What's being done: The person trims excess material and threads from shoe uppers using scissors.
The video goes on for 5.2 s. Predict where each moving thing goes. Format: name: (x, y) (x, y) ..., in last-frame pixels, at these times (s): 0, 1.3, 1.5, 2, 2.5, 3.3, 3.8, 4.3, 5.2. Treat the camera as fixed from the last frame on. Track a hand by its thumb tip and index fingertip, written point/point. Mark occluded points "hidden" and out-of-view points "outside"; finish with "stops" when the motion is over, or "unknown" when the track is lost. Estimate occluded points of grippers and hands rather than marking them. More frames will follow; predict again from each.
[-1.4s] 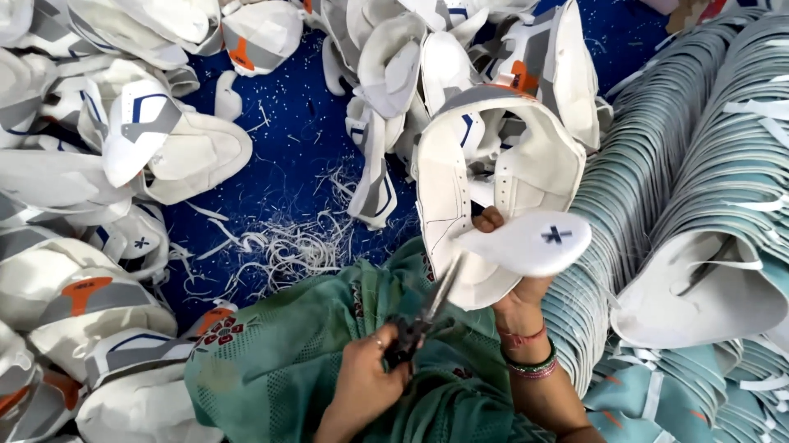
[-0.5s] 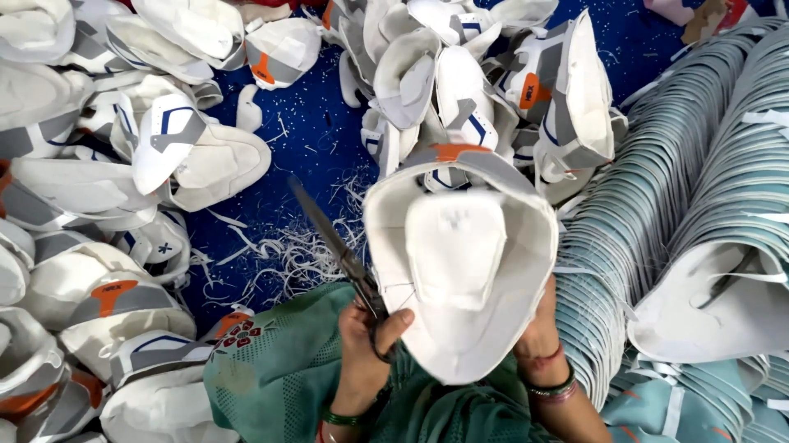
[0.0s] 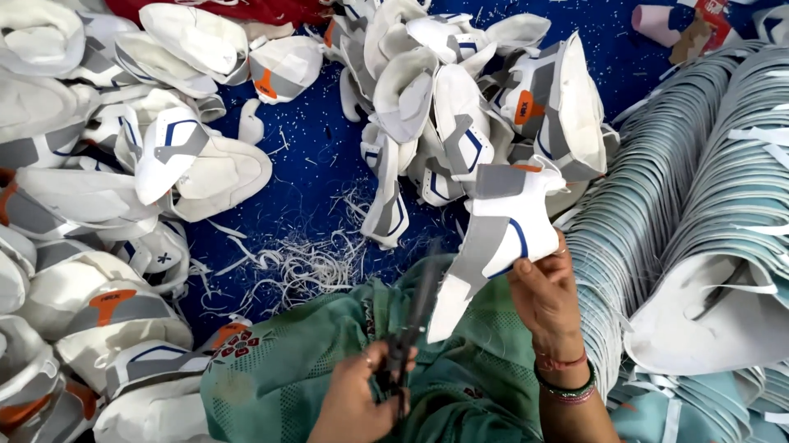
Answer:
black-handled metal scissors: (411, 330) (382, 352) (413, 342) (384, 344) (375, 326) (312, 340) (355, 303) (483, 284) (472, 226)
white and grey shoe upper with orange heel: (496, 240) (449, 237) (446, 243) (451, 245) (430, 361) hidden hidden hidden hidden
white and grey shoe upper with orange heel: (386, 197) (386, 197) (386, 197) (386, 197) (386, 197) (386, 212) (473, 199) (695, 164) (702, 246)
left hand: (404, 383)/(409, 354) (382, 398)/(384, 368) (406, 401)/(410, 379) (412, 391)/(407, 370) (383, 363)/(355, 363) (323, 351)/(323, 352) (384, 337)/(384, 324) (478, 349)/(500, 320) (477, 275)/(477, 260)
right hand: (521, 262)/(532, 232) (509, 287)/(500, 267) (497, 299)/(484, 259) (518, 302)/(504, 266) (494, 298)/(470, 290) (417, 242)/(408, 232) unknown

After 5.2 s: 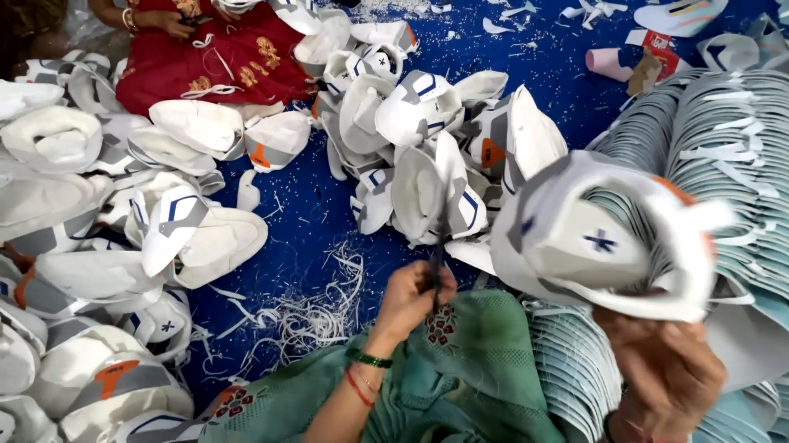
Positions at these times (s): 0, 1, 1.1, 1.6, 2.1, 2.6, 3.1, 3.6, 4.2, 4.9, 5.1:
black-handled metal scissors: (438, 252) (424, 364) (425, 365) (416, 364) (430, 367) (452, 365) (394, 356) (437, 340) (434, 331) (435, 345) (434, 354)
white and grey shoe upper with orange heel: (610, 240) (501, 329) (501, 328) (494, 334) (492, 332) (494, 330) (492, 324) (521, 328) (510, 327) (509, 328) (515, 325)
left hand: (448, 297)/(447, 283) (382, 383)/(387, 359) (380, 380)/(388, 358) (375, 373)/(382, 353) (390, 378)/(396, 357) (413, 369)/(418, 352) (384, 393)/(381, 378) (463, 381)/(450, 354) (443, 369)/(428, 330) (394, 353)/(398, 338) (392, 360)/(397, 341)
right hand: (672, 329)/(665, 275) (510, 361)/(506, 351) (510, 374)/(504, 363) (497, 373)/(500, 370) (523, 372)/(522, 372) (512, 374)/(516, 371) (464, 351)/(466, 332) (544, 317)/(529, 300) (483, 348)/(491, 323) (495, 340)/(496, 337) (516, 354)/(507, 357)

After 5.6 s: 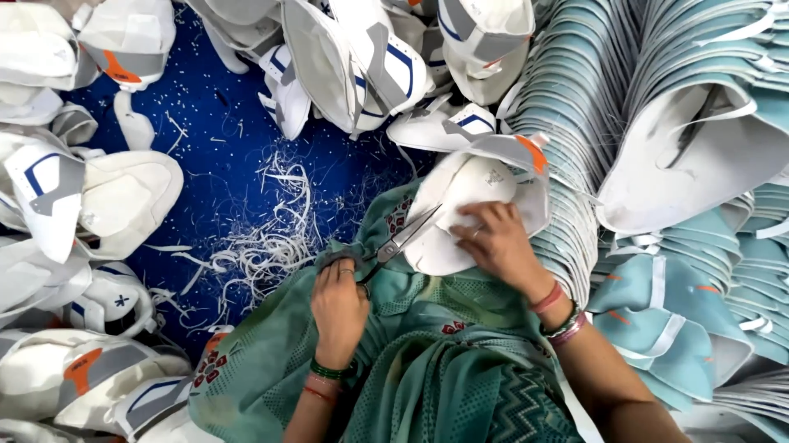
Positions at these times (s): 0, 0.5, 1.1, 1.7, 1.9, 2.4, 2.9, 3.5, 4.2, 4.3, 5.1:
black-handled metal scissors: (390, 250) (402, 252) (403, 264) (418, 272) (386, 270) (376, 203) (293, 279) (373, 297) (383, 327) (373, 319) (354, 319)
white and grey shoe upper with orange heel: (477, 204) (476, 203) (479, 204) (478, 206) (484, 205) (460, 207) (409, 190) (372, 165) (342, 171) (353, 153) (359, 166)
left hand: (354, 286)/(351, 260) (361, 272)/(362, 253) (366, 285)/(364, 270) (379, 299)/(380, 286) (372, 295)/(366, 274) (413, 219)/(393, 221) (332, 306)/(307, 293) (352, 348)/(332, 318) (386, 376)/(382, 345) (366, 370)/(353, 340) (340, 361)/(324, 337)
right hand: (462, 247)/(451, 229) (468, 214)/(467, 215) (470, 210)/(471, 212) (471, 213)/(472, 215) (475, 211)/(477, 213) (554, 280)/(550, 256) (451, 174)/(433, 158) (451, 172)/(418, 127) (438, 173)/(395, 142) (444, 165)/(405, 134) (436, 193)/(409, 135)

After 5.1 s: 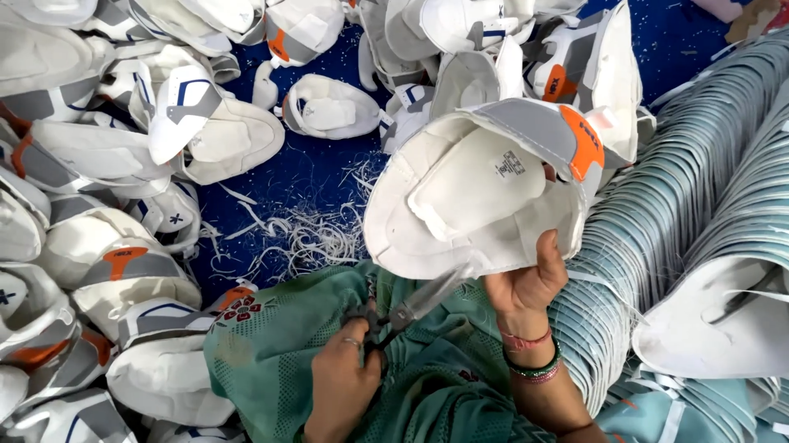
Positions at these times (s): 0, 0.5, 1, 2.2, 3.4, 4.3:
black-handled metal scissors: (402, 316) (399, 303) (414, 318) (413, 315) (387, 296) (317, 257)
white and grey shoe upper with orange heel: (483, 188) (488, 192) (486, 193) (496, 190) (501, 243) (428, 292)
left hand: (375, 348)/(371, 319) (360, 340)/(355, 307) (372, 347)/(374, 320) (416, 364)/(402, 335) (377, 348)/(380, 324) (352, 288)/(360, 279)
right hand: (552, 233)/(537, 182) (562, 237)/(541, 185) (568, 231)/(536, 189) (512, 216)/(493, 198) (580, 251)/(492, 251) (462, 263)/(457, 221)

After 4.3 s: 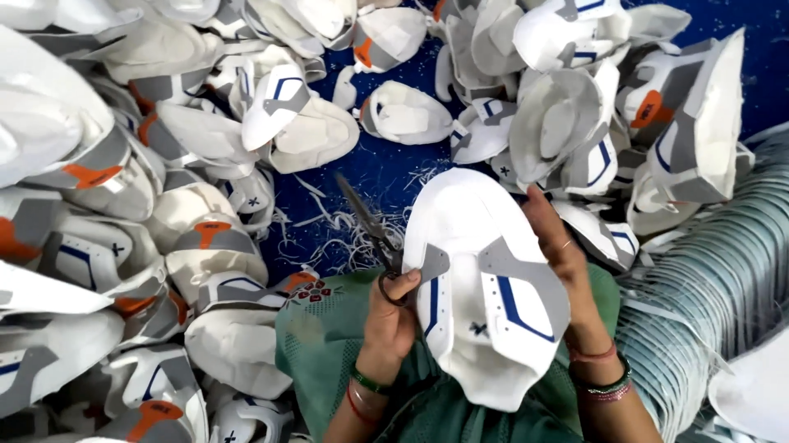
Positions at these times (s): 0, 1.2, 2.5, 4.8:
black-handled metal scissors: (380, 240) (256, 318) (318, 343) (315, 303)
white and grey shoe upper with orange heel: hidden hidden (369, 156) (388, 185)
left hand: (409, 273)/(416, 267) (278, 327)/(271, 332) (328, 351)/(311, 353) (328, 318)/(320, 309)
right hand: (524, 259)/(521, 220) (420, 275)/(412, 265) (404, 291)/(392, 289) (433, 191)/(427, 190)

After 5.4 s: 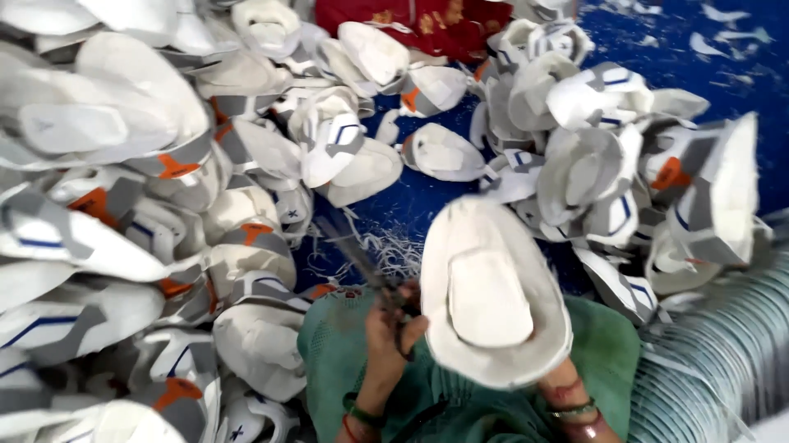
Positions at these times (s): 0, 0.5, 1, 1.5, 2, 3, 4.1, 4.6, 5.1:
black-handled metal scissors: (376, 281) (211, 255) (359, 286) (412, 300) (443, 273) (435, 308) hidden hidden hidden
white and grey shoe upper with orange heel: (493, 293) (269, 271) (437, 252) (577, 190) (552, 205) (534, 299) hidden hidden hidden
white and grey shoe upper with orange heel: (443, 153) (443, 153) (443, 153) (443, 153) (443, 153) (443, 153) (443, 153) (443, 153) (447, 273)
left hand: (423, 316)/(409, 295) (275, 264)/(249, 288) (396, 300)/(397, 301) (442, 328)/(433, 312) (485, 316)/(474, 295) (444, 341)/(429, 335) unknown
right hand: (540, 326)/(511, 313) (517, 326)/(494, 328) (511, 295)/(504, 283) (535, 294)/(538, 273) (514, 326)/(509, 292) (564, 304)/(541, 299) (443, 207)/(451, 196) (421, 204)/(424, 185) (471, 272)/(493, 282)

